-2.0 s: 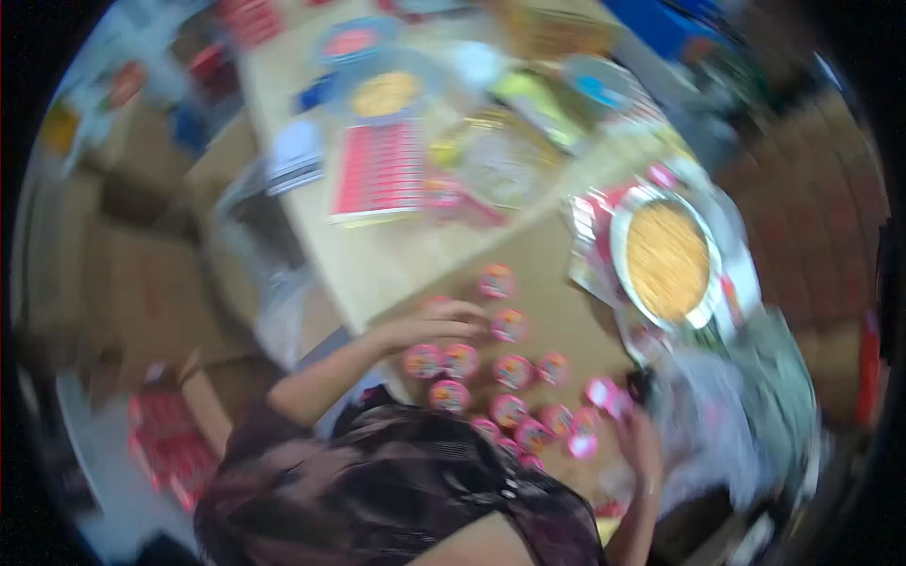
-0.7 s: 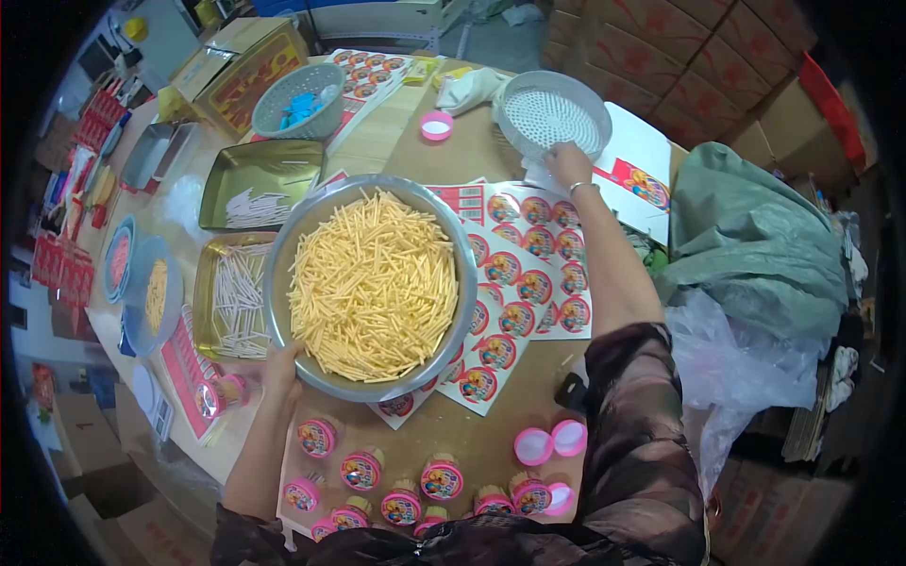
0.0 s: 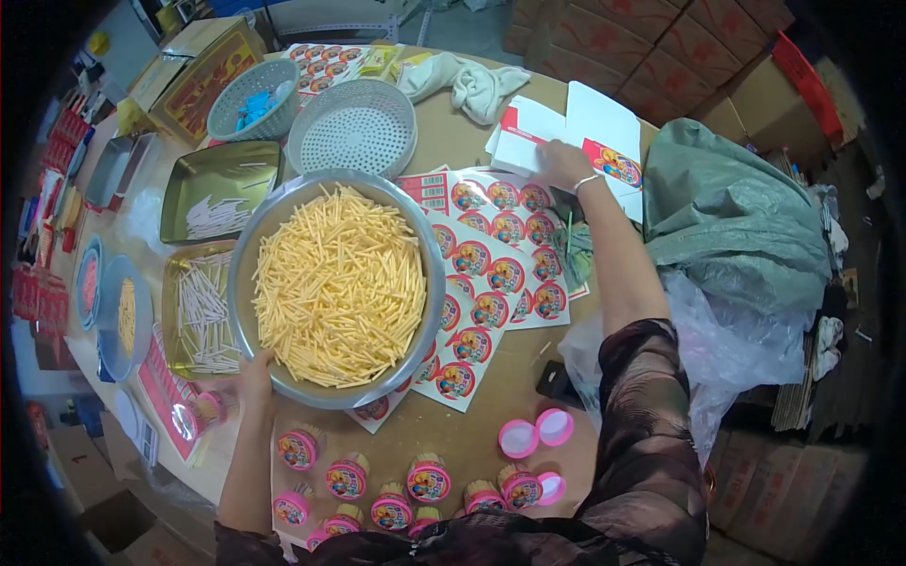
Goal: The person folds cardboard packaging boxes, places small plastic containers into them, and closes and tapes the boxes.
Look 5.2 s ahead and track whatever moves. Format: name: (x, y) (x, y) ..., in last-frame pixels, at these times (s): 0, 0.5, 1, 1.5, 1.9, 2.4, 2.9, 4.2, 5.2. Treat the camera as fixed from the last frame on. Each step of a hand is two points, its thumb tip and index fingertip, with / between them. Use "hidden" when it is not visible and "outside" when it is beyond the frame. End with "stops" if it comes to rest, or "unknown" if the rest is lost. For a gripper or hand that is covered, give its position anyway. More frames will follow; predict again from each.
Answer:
metal bowl of yellow snack sticks: (337, 287) (315, 276) stops
pink and white cardboard box: (573, 146) (499, 312) (359, 316) (300, 371) (296, 493) hidden hidden hidden outside
pink and white cardboard box: hidden hidden hidden hidden hidden (443, 470) (489, 468) (454, 531) (454, 531)
flat pink and white box blank: hidden hidden hidden hidden hidden hidden (616, 285) (404, 357) (404, 357)
stack of flat pink and white box blanks: hidden (615, 154) (571, 147) (607, 167) stops
left hand: (263, 355)/(266, 350) (323, 357)/(333, 318) (276, 374)/(260, 350) (270, 400)/(232, 363) (277, 406)/(252, 379) (176, 519)/(155, 487) outside outside outside
right hand: (541, 179)/(544, 153) (470, 385)/(472, 371) (563, 191)/(577, 173) (470, 258)/(471, 225) (490, 313)/(502, 279) (692, 439)/(731, 341) outside outside outside

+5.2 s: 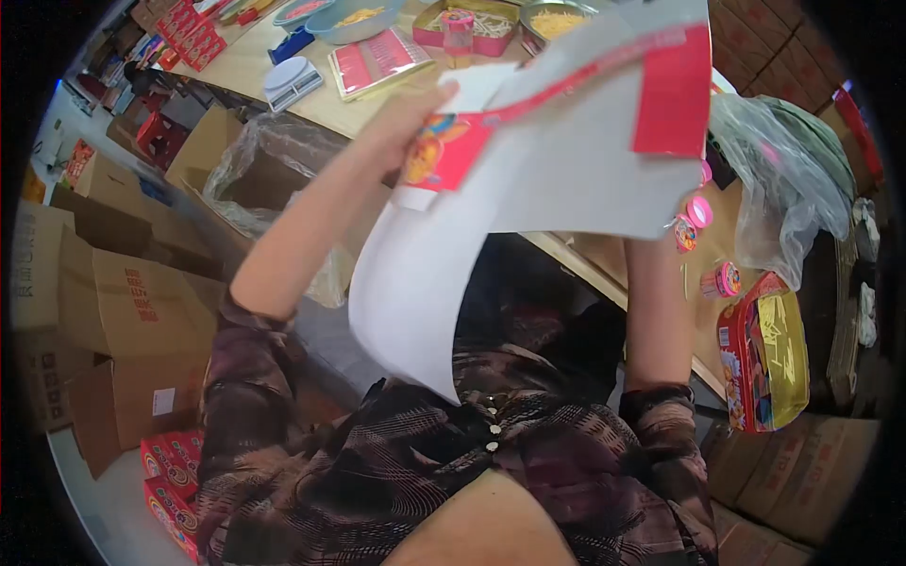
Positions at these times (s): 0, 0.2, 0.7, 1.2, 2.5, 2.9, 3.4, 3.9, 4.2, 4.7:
pink and white cardboard box: (524, 163) (522, 196) (504, 279) (487, 310) (465, 316) (484, 314) (371, 143) (397, 77) (404, 73) (396, 76)
pink and white cardboard box: (653, 101) (653, 101) (653, 101) (653, 101) (653, 101) (653, 101) (653, 101) (651, 83) (652, 87) (675, 87)
left hand: (446, 86)/(450, 101) (458, 114)/(456, 131) (438, 184)/(459, 189) (440, 284)/(449, 267) (453, 290)/(465, 276) (461, 307)/(466, 272) (331, 144)/(341, 136) (409, 113)/(417, 109) (400, 130)/(406, 130) (397, 137)/(391, 137)
right hand: (660, 131)/(636, 114) (648, 158)/(625, 146) (574, 236)/(546, 214) (562, 257)/(545, 254) (497, 306)/(510, 285) (504, 362)/(525, 338) (584, 218)/(580, 201) (623, 93)/(632, 72) (628, 100)/(629, 64) (617, 70)/(622, 60)

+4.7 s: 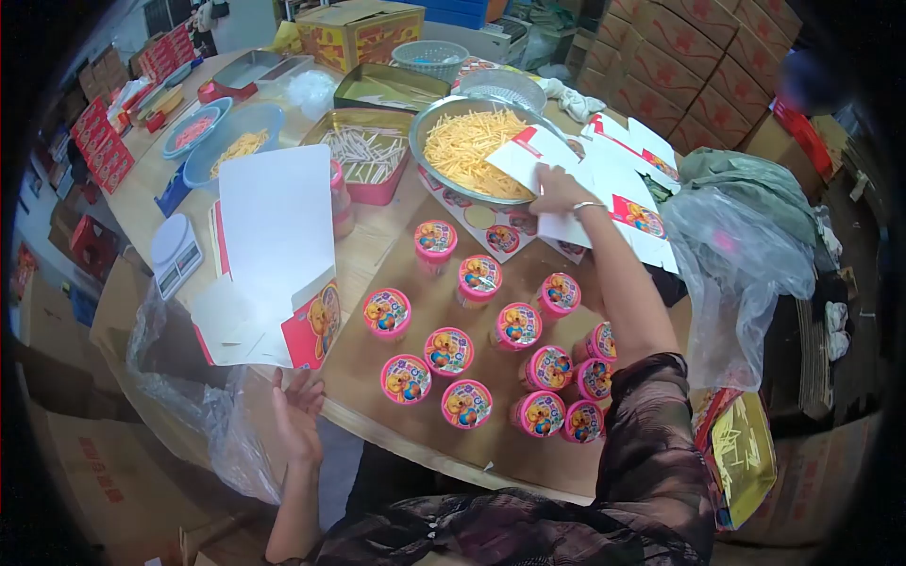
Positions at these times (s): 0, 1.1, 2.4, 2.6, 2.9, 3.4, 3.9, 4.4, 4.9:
pink and white cardboard box: (612, 209) (551, 478) outside (291, 565) outside outside outside outside outside
flat pink and white box blank: (559, 167) (613, 246) stops
left hand: (277, 389)/(275, 369) (358, 422)/(342, 355) (236, 500)/(246, 479) (222, 506)/(238, 476) (192, 478)/(238, 445) outside/(254, 483) unknown
right hand: (537, 203)/(543, 182) (693, 508)/(731, 419) (370, 532)/(352, 510) (381, 524)/(362, 510) (385, 527)/(368, 516) (377, 543)/(368, 528) outside (373, 533)/(376, 544) (422, 512)/(421, 524)

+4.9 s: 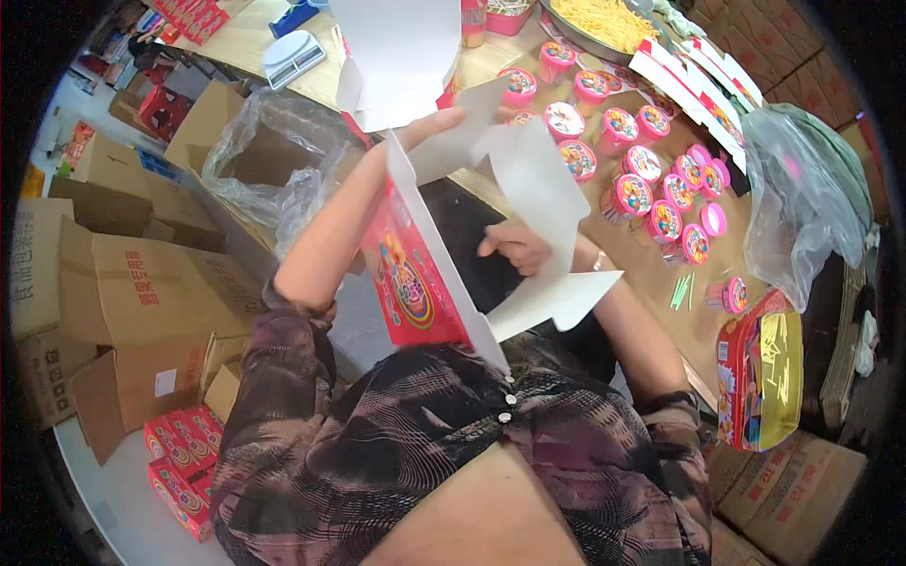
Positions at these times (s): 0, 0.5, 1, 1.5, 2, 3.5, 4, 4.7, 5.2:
pink and white cardboard box: (474, 241) (477, 254) (443, 206) (508, 214) (576, 227) (551, 241) (539, 291) (554, 244) (527, 270)
left hand: (443, 114)/(488, 124) (477, 141)/(482, 148) (424, 314)/(345, 198) (422, 131)/(429, 98) (451, 171)/(466, 185) (434, 168)/(417, 186) (484, 249)/(490, 217) (499, 235)/(521, 185) (491, 247)/(528, 195)
right hand: (496, 232)/(489, 253) (538, 163)/(519, 148) (515, 116)/(508, 115) (660, 252)/(642, 223) (649, 202)/(625, 184) (573, 205)/(548, 197) (565, 257)/(568, 243) (682, 259)/(669, 251) (583, 330)/(560, 267)

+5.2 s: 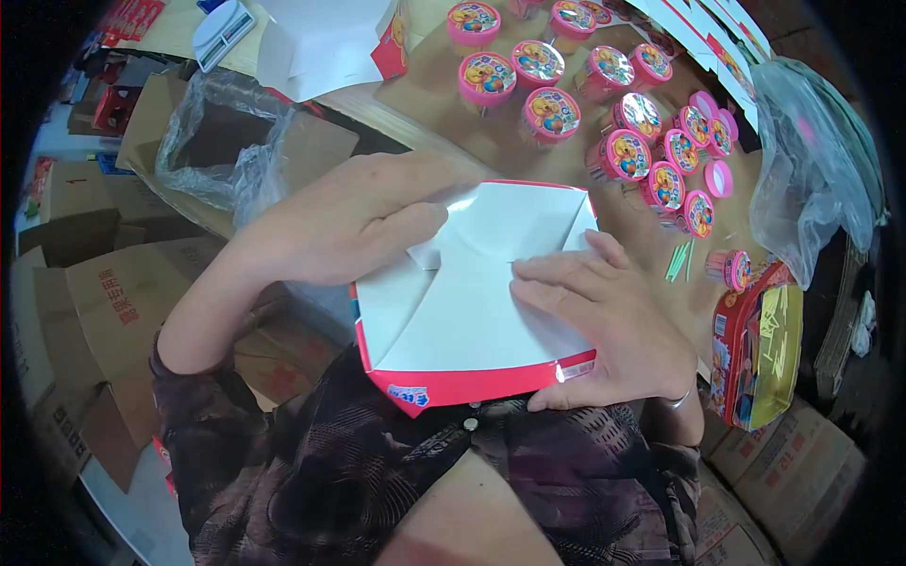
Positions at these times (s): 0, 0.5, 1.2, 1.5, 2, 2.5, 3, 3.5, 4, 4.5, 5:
pink and white cardboard box: (478, 294) (460, 277) (380, 273) (432, 285) (594, 252) (608, 255) (612, 262) (652, 251) (697, 265) stops
pink-lidded snack cup: (732, 269) (732, 269) (732, 269) (732, 269) (732, 269) (738, 265) (729, 368) (612, 222) (647, 210) stops
pink-lidded snack cup: (549, 115) (549, 115) (549, 115) (549, 115) (549, 115) (549, 115) (549, 115) (549, 115) (563, 114) (673, 287) (662, 244)
pink-lidded snack cup: (697, 214) (697, 214) (697, 214) (697, 214) (697, 214) (697, 214) (697, 214) (697, 214) (693, 239) (687, 268) (678, 303)
left hand: (428, 273)/(477, 188) (391, 252)/(467, 161) (290, 211)/(313, 52) (338, 348)/(244, 245) (494, 184)/(501, 144) (555, 171)/(577, 150) (587, 195)/(590, 186) (620, 171)/(636, 138) (564, 135)/(563, 81) (654, 294)/(697, 260) (644, 259)/(677, 232)
right hand: (552, 359)/(524, 284) (529, 342)/(500, 282) (451, 281)/(454, 259) (498, 332)/(524, 175) (555, 256)/(557, 246) (732, 267)/(756, 253) (702, 405)/(745, 318) (594, 241)/(618, 192) (755, 352)/(763, 347) (713, 237)/(734, 211) (681, 329)/(719, 283)

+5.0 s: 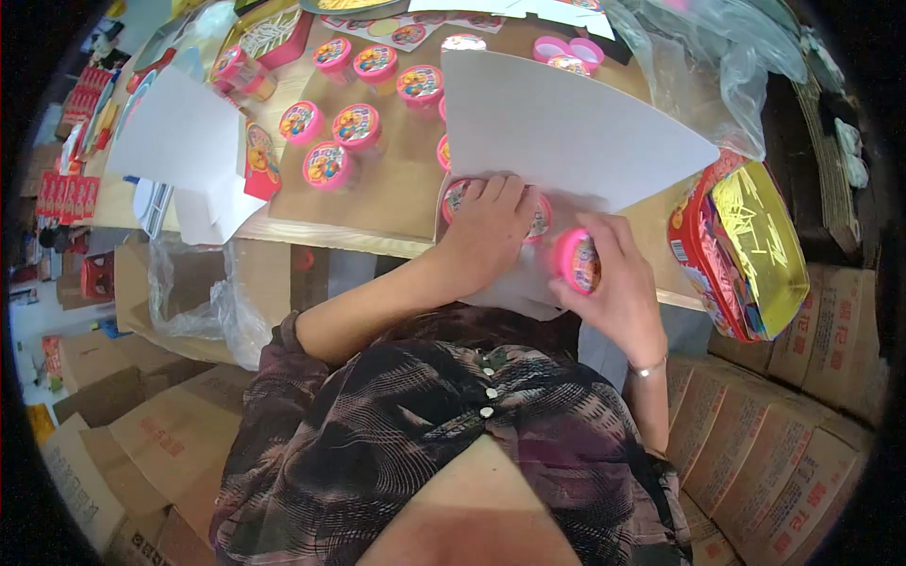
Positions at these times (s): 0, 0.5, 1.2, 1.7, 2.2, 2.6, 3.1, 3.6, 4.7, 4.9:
pink and white cardboard box: (195, 158) (195, 158) (195, 158) (195, 158) (195, 158) (195, 158) (195, 158) (195, 158) (230, 202) (332, 158)
pink and white cardboard box: (527, 212) (526, 215) (522, 202) (516, 209) (516, 209) (516, 209) (513, 206) (591, 204) (609, 168) (609, 168)
pink-lidded snack cup: (460, 201) (460, 201) (460, 201) (460, 201) (460, 201) (460, 201) (460, 201) (530, 192) (580, 163) (580, 163)
pink-lidded snack cup: (529, 215) (518, 206) (518, 206) (518, 206) (518, 206) (518, 206) (518, 206) (587, 200) (611, 171) (611, 171)
pink-lidded snack cup: (573, 262) (575, 226) (568, 208) (568, 208) (568, 208) (568, 208) (568, 208) (639, 207) (647, 182) (647, 182)
pink-lidded snack cup: (327, 166) (332, 164) (461, 266) (477, 253) (477, 253) (477, 253) (500, 252) (517, 252) (568, 211) (568, 211)
pink-lidded snack cup: (357, 126) (357, 126) (357, 126) (340, 196) (543, 293) (504, 269) (509, 263) (578, 258) (610, 221) (610, 221)
pink-lidded snack cup: hidden hidden hidden hidden (658, 100) (587, 273) (561, 265) (629, 260) (645, 229) (645, 229)
pink-lidded snack cup: (455, 152) (455, 152) (455, 152) (455, 152) (455, 152) (455, 152) (455, 152) (455, 152) (460, 148) (412, 136)
left hand: (520, 239)/(535, 196) (350, 166)/(321, 153) (466, 255)/(466, 232) (391, 218)/(359, 147) (523, 318)/(565, 270) (511, 273)/(533, 239) (494, 274)/(509, 220) (510, 210)/(505, 158) (335, 197)/(330, 201) (415, 207)/(409, 199)
right hand: (578, 288)/(595, 221) (564, 236)/(577, 186) (572, 227)/(601, 191) (584, 105)/(590, 82) (644, 116)/(667, 98) (585, 305)/(602, 232) (565, 276)/(583, 211) (632, 256)/(659, 212) (450, 162)/(456, 123) (399, 151)/(401, 97)

